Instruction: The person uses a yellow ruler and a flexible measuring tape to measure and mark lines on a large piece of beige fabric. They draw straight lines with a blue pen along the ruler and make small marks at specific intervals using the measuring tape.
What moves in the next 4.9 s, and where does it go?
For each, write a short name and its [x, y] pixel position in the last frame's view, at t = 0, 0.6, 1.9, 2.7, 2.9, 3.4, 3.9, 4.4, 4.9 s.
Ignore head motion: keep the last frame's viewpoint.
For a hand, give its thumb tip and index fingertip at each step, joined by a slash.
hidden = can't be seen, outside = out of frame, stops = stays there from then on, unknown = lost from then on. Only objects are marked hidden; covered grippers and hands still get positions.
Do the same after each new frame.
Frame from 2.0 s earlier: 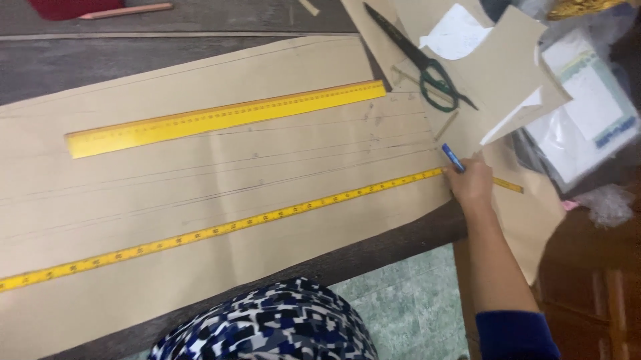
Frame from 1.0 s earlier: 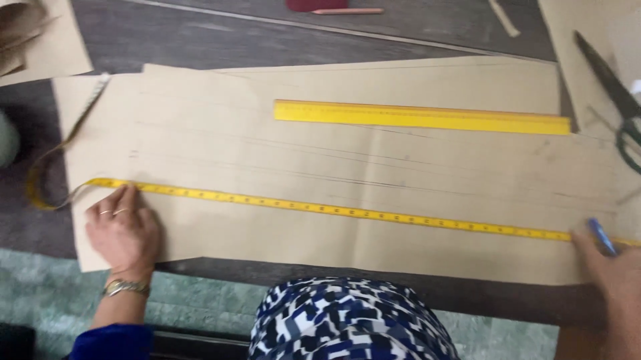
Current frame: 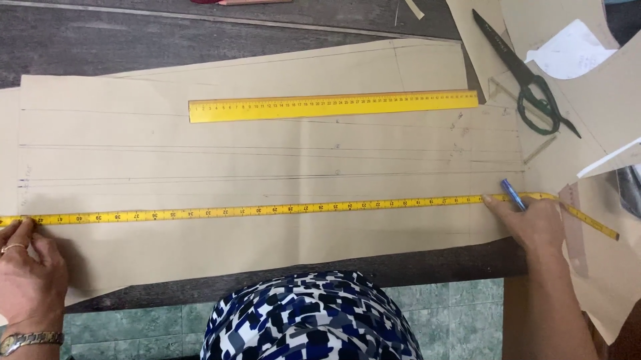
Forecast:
yellow ruler: [337, 105] [337, 105] [337, 105] [333, 106] [335, 106] [335, 109] [235, 221] [227, 227] [234, 219]
yellow measuring tape: [190, 213] [191, 213] [189, 212] [191, 218] [191, 245] [179, 284] [115, 298] [103, 287] [103, 287]
blue pen: [513, 195] [511, 196] [351, 189] [384, 99] [370, 81] [367, 92] [263, 202] [390, 221] [392, 210]
left hand: [32, 235]/[28, 219] [263, 243]/[279, 216] [314, 239]/[327, 217] [271, 228]/[264, 211] [269, 256]/[263, 255] [202, 266]/[181, 270] [99, 251]/[64, 249] [84, 243]/[46, 215] [84, 245]/[42, 226]
right hand: [485, 197]/[512, 220] [486, 197]/[515, 209] [333, 186]/[329, 196] [375, 116]/[381, 96] [361, 115]/[371, 81] [361, 108]/[366, 105] [258, 214]/[264, 210] [382, 218]/[373, 201] [366, 220]/[379, 192]

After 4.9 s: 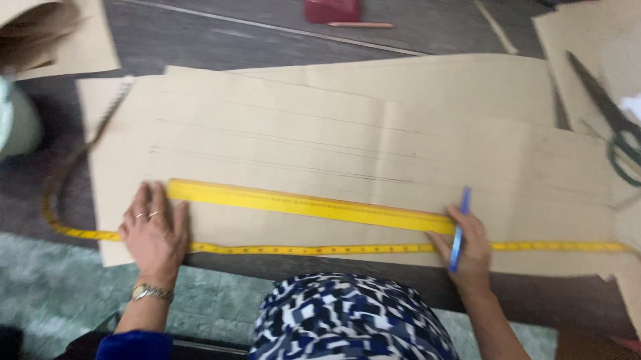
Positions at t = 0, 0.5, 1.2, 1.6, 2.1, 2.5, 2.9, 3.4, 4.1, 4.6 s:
yellow ruler: [312, 207] [294, 207] [293, 207] [291, 206] [282, 203] [280, 202] [281, 201] [281, 202] [287, 202] hidden
blue pen: [460, 230] [435, 234] [445, 240] [444, 239] [446, 237] [447, 237] [446, 237] [447, 236] [201, 160] [163, 169]
left hand: [184, 206]/[159, 184] [168, 202]/[149, 186] [168, 201]/[151, 184] [167, 202]/[151, 184] [191, 195]/[151, 184] [204, 199]/[145, 180] [208, 201]/[145, 180] [209, 199]/[145, 180] [235, 201]/[162, 185] [239, 203]/[162, 185]
right hand: [429, 235]/[449, 210] [411, 241]/[418, 217] [423, 239]/[431, 222] [422, 239]/[431, 222] [422, 235]/[432, 219] [424, 233]/[433, 218] [424, 233]/[432, 218] [424, 233]/[432, 218] [182, 167]/[173, 162] [148, 177]/[141, 170]

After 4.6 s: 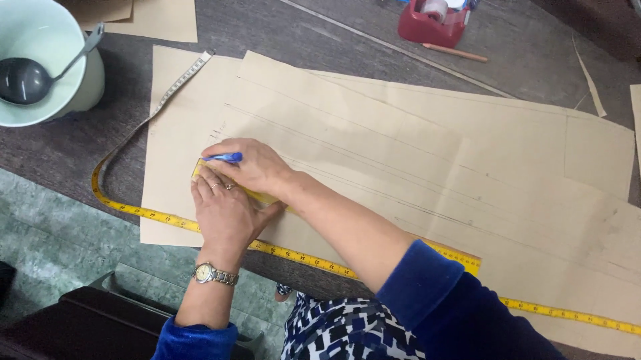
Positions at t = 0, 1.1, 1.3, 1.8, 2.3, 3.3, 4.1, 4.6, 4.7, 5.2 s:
yellow ruler: hidden [312, 210] [346, 220] [465, 260] [478, 264] [514, 277] [511, 277] [523, 281] [523, 282] [512, 280]
blue pen: [224, 157] [522, 268] [525, 272] outside outside outside outside outside outside outside
left hand: [290, 207]/[216, 171] [280, 202]/[204, 167] [303, 231]/[253, 187] [409, 292]/[423, 263] [365, 267]/[374, 230] [393, 271]/[415, 246] [388, 273]/[411, 246] [390, 271]/[411, 247] [390, 272]/[411, 247] [394, 276]/[410, 248]
right hand: [209, 163]/[202, 154] [509, 273]/[491, 267] [513, 274]/[498, 266] [635, 315]/[631, 315] outside outside outside outside outside outside

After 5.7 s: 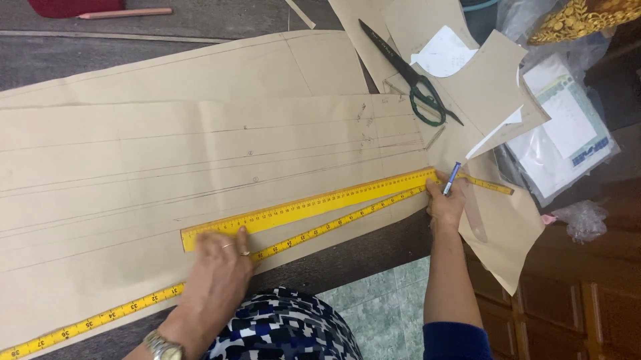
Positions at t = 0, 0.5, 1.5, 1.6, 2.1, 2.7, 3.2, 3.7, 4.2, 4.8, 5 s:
yellow ruler: [314, 206] [316, 207] [324, 203] [325, 201] [317, 204] [315, 206] [319, 204] [290, 236] [197, 262] stops
yellow measuring tape: [172, 291] [172, 291] [172, 291] [172, 291] [172, 291] [172, 291] [172, 291] [170, 297] [109, 327] stops
blue pen: [452, 179] [452, 179] [255, 193] [262, 192] [396, 167] [461, 157] [450, 173] [425, 197] [374, 225] [301, 217] [301, 218]
left hand: [238, 263]/[241, 226] [280, 251]/[292, 214] [275, 240]/[258, 233] [274, 241]/[258, 233] [276, 244]/[298, 206] [271, 243]/[297, 207] [262, 240]/[288, 202] [170, 290]/[164, 258] outside [31, 328]/outside [32, 327]/outside
right hand: [428, 180]/[432, 173] [429, 181]/[437, 175] [237, 209]/[231, 205] [243, 209]/[236, 205] [377, 173]/[376, 176] [442, 157]/[442, 161] [445, 165]/[435, 166] [415, 193]/[413, 187] [361, 217]/[355, 209] [275, 212]/[271, 210] [274, 212]/[272, 212]

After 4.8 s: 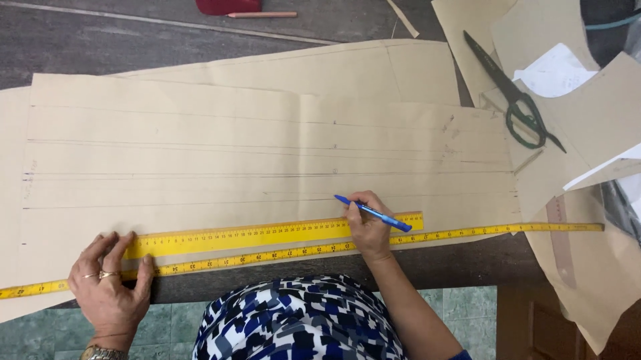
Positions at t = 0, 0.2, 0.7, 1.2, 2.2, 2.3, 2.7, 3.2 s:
yellow ruler: [276, 233] [276, 233] [276, 233] [276, 233] [307, 228] [307, 223] [293, 161] [283, 119]
yellow measuring tape: [208, 264] [208, 264] [208, 264] [208, 264] [208, 264] [208, 264] [208, 264] [231, 262]
blue pen: [374, 213] [374, 214] [373, 214] [375, 211] [390, 228] [390, 224] [397, 175] [465, 201]
left hand: [145, 256]/[129, 238] [146, 255]/[128, 236] [145, 255]/[129, 237] [145, 256]/[130, 237] [193, 254]/[180, 230] [188, 241]/[172, 225] [182, 224]/[164, 204] [175, 266]/[166, 265]
right hand: [350, 203]/[347, 201] [349, 203]/[347, 203] [350, 204]/[347, 203] [349, 203]/[347, 203] [362, 238]/[370, 210] [366, 231]/[371, 207] [375, 170]/[378, 160] [449, 206]/[453, 198]

